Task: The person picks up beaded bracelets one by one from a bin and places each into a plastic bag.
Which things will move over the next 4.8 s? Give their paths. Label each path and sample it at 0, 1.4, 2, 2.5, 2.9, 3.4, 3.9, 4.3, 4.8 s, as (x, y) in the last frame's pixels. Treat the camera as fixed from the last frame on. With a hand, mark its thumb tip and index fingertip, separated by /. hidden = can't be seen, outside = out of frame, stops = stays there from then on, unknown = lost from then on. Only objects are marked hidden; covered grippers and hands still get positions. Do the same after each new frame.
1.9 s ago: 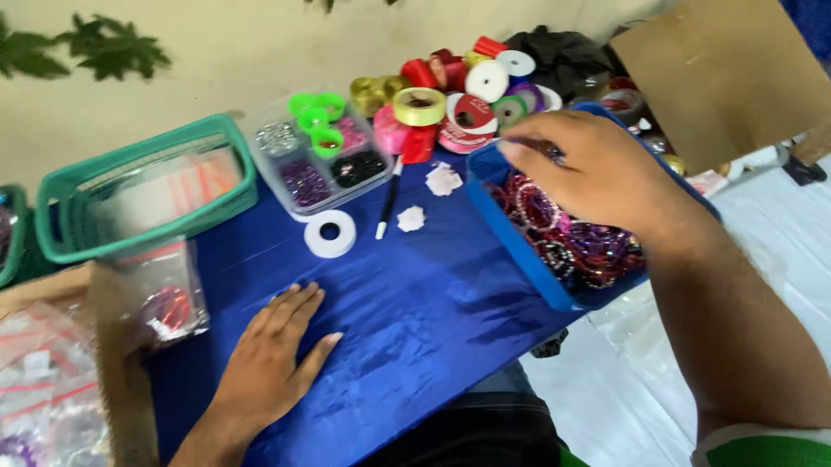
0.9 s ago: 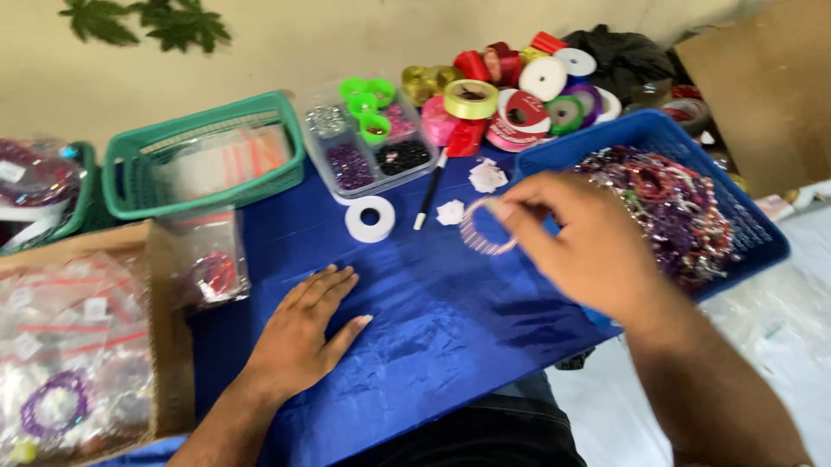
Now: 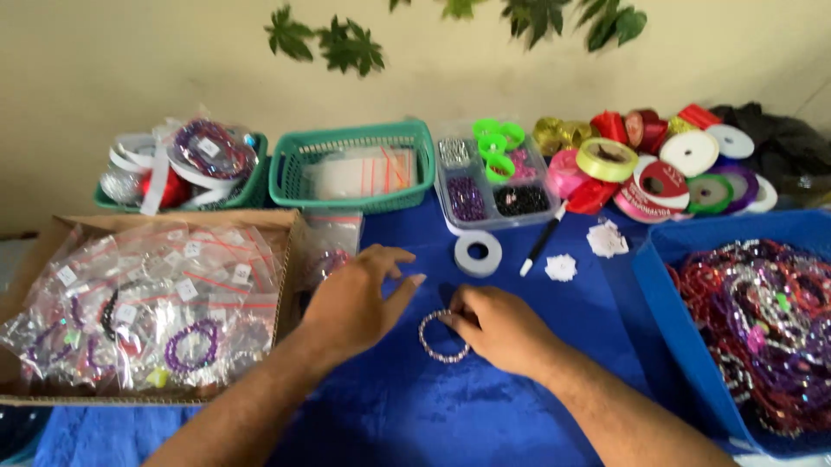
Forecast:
pale pink beaded bracelet: (444, 336) (450, 328) (450, 328) (450, 328) (451, 314) (471, 258) (459, 271) (467, 281) (446, 293)
small clear zip bag: hidden (394, 237) (418, 319) (424, 328) (414, 305) (419, 304) (421, 299) (428, 307) (434, 316)
left hand: (415, 277)/(407, 255) (416, 236)/(405, 230) (427, 287)/(424, 283) (431, 288)/(436, 295) (417, 274)/(413, 269) (430, 290)/(414, 264) (431, 293)/(415, 265) (440, 312)/(429, 276) (436, 296)/(439, 282)
right hand: (443, 322)/(460, 315) (450, 293)/(458, 281) (446, 298)/(455, 303) (448, 291)/(466, 306) (450, 336)/(455, 293) (478, 270)/(484, 262) (480, 277)/(472, 271) (471, 287)/(462, 275) (472, 280)/(462, 277)

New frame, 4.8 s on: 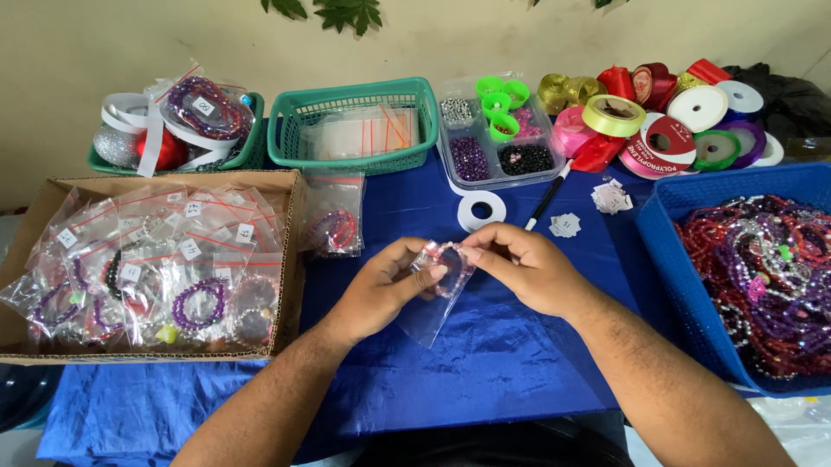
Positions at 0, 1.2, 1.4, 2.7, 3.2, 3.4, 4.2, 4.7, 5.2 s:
pale pink beaded bracelet: (447, 269) (440, 293) (442, 284) (452, 292) (440, 294) (443, 306) (342, 225) (344, 214) (401, 228)
small clear zip bag: (435, 293) (442, 275) (443, 270) (451, 278) (443, 274) (443, 285) (344, 208) (346, 204) (402, 210)
left hand: (437, 273)/(440, 258) (415, 258)/(420, 260) (414, 258)/(419, 263) (426, 258)/(434, 261) (417, 249)/(425, 255) (413, 244)/(423, 251) (453, 301)/(449, 265) (458, 301)/(449, 263) (458, 296)/(432, 254)
right hand: (474, 256)/(463, 253) (479, 261)/(481, 264) (476, 267)/(480, 271) (464, 263)/(471, 269) (479, 250)/(462, 255) (473, 255)/(460, 238) (340, 215)/(352, 202) (352, 206)/(356, 196) (405, 222)/(417, 203)

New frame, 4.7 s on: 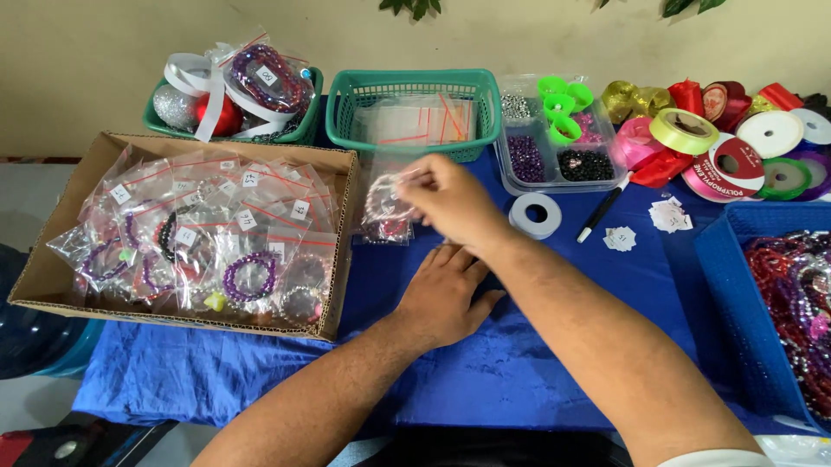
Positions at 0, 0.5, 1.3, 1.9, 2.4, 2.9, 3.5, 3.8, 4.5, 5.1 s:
pale pink beaded bracelet: (391, 198) (441, 219) (453, 219) stops
small clear zip bag: (392, 188) (443, 201) (454, 204) stops
silver bead strand with pink flowers: outside outside outside outside outside outside outside outside (545, 281) (510, 271)
left hand: (497, 299)/(490, 259) (498, 294)/(474, 248) (490, 293)/(475, 266) (509, 319)/(515, 288) (512, 317)/(518, 294) (516, 318)/(521, 295) (519, 318)/(522, 295) (519, 318)/(522, 294) (520, 312)/(531, 291) (501, 296)/(504, 275)
right hand: (400, 191)/(403, 181) (447, 213)/(458, 196) (453, 209)/(456, 171) outside outside outside outside outside (576, 222)/(574, 217) (516, 267)/(516, 232)

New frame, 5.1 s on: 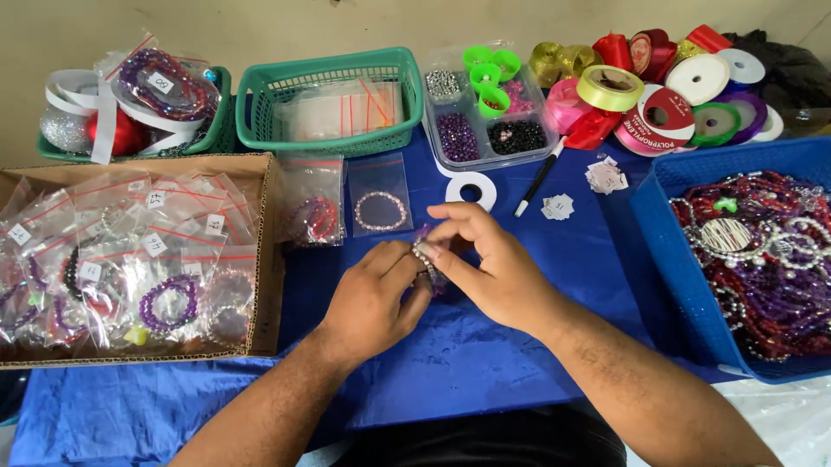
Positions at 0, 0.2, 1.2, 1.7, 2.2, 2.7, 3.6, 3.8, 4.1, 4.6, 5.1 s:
silver bead strand with pink flowers: (428, 259) (423, 274) (424, 282) (431, 298) (431, 300) (430, 301) (436, 295) stops
small clear zip bag: hidden hidden hidden hidden hidden hidden (390, 180) (414, 241) (405, 292) (403, 278) (413, 280)
left hand: (425, 285)/(423, 264) (424, 279)/(412, 263) (408, 276)/(410, 250) (426, 282)/(406, 243) (338, 113)/(334, 88) (337, 128)/(340, 106) (404, 155)/(394, 151) (427, 231)/(411, 222) (415, 255)/(415, 248) (405, 231)/(415, 233) (412, 245)/(423, 254)
right hand: (433, 254)/(431, 218) (432, 254)/(431, 255) (433, 283)/(443, 283) (444, 286)/(451, 280) (439, 291)/(451, 286) (439, 292)/(451, 285) (452, 230)/(457, 211) (439, 251)/(438, 244) (428, 261)/(443, 275) (429, 258)/(437, 261) (428, 278)/(443, 271)

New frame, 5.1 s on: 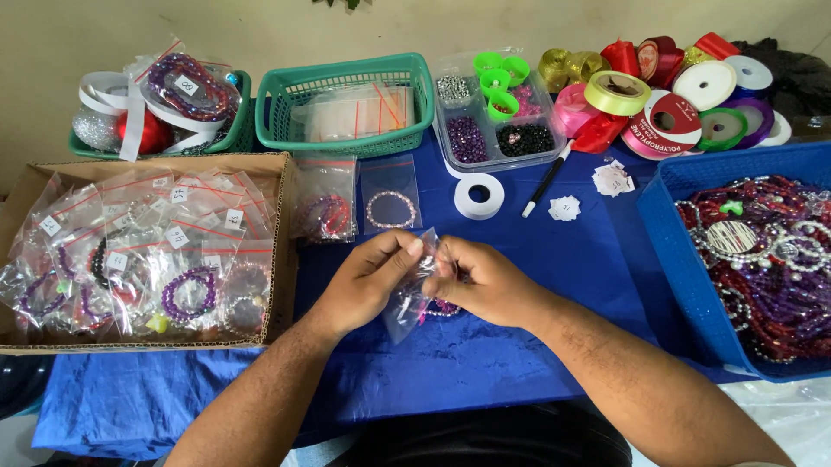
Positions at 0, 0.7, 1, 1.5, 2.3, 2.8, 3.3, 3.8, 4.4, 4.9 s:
silver bead strand with pink flowers: (434, 298) (434, 298) (434, 298) (434, 298) (465, 234) (457, 250) (455, 257) (450, 272) stops
small clear zip bag: (414, 285) (412, 280) (415, 281) (409, 255) (407, 268) (412, 280) (424, 286) (433, 303) stops
left hand: (414, 251)/(425, 260) (414, 252)/(418, 255) (418, 265)/(426, 253) (404, 242)/(410, 244) (396, 240)/(399, 257) (409, 253)/(415, 242) (429, 266)/(428, 247) (442, 294)/(448, 274) (446, 296)/(448, 282) (440, 289)/(451, 283)
right hand: (429, 284)/(444, 277) (439, 276)/(450, 282) (440, 268)/(450, 283) (451, 248)/(455, 249) (475, 246)/(476, 226) (466, 261)/(463, 241) (464, 271)/(455, 257) (462, 271)/(456, 282) (458, 259)/(460, 265) (468, 274)/(464, 261)

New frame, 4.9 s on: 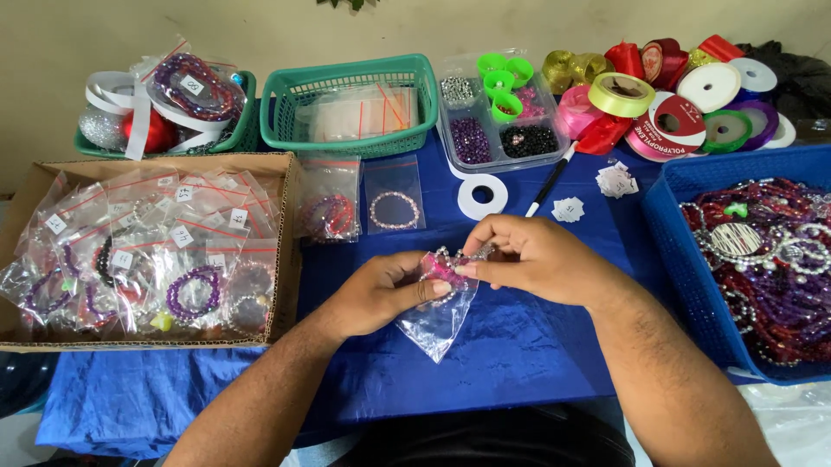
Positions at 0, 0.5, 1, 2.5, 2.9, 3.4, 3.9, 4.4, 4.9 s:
silver bead strand with pink flowers: (448, 269) (446, 276) (444, 278) (430, 280) (435, 265) (430, 268) (441, 296) (446, 297) (437, 291)
small clear zip bag: (438, 307) (438, 311) (438, 301) (433, 270) (432, 254) (431, 255) (444, 280) (450, 285) (441, 278)
left hand: (443, 290)/(454, 284) (448, 292)/(455, 280) (440, 274)/(454, 261) (433, 266)/(438, 244) (411, 239)/(428, 235) (405, 238)/(413, 240) (419, 249)/(439, 248) (429, 261)/(442, 260) (423, 253)/(425, 262)
right hand: (471, 275)/(467, 262) (466, 287)/(460, 273) (466, 266)/(465, 256) (437, 287)/(424, 244) (462, 237)/(457, 243) (461, 241)/(463, 243) (459, 260)/(459, 250) (448, 265)/(454, 262) (455, 261)/(465, 258)

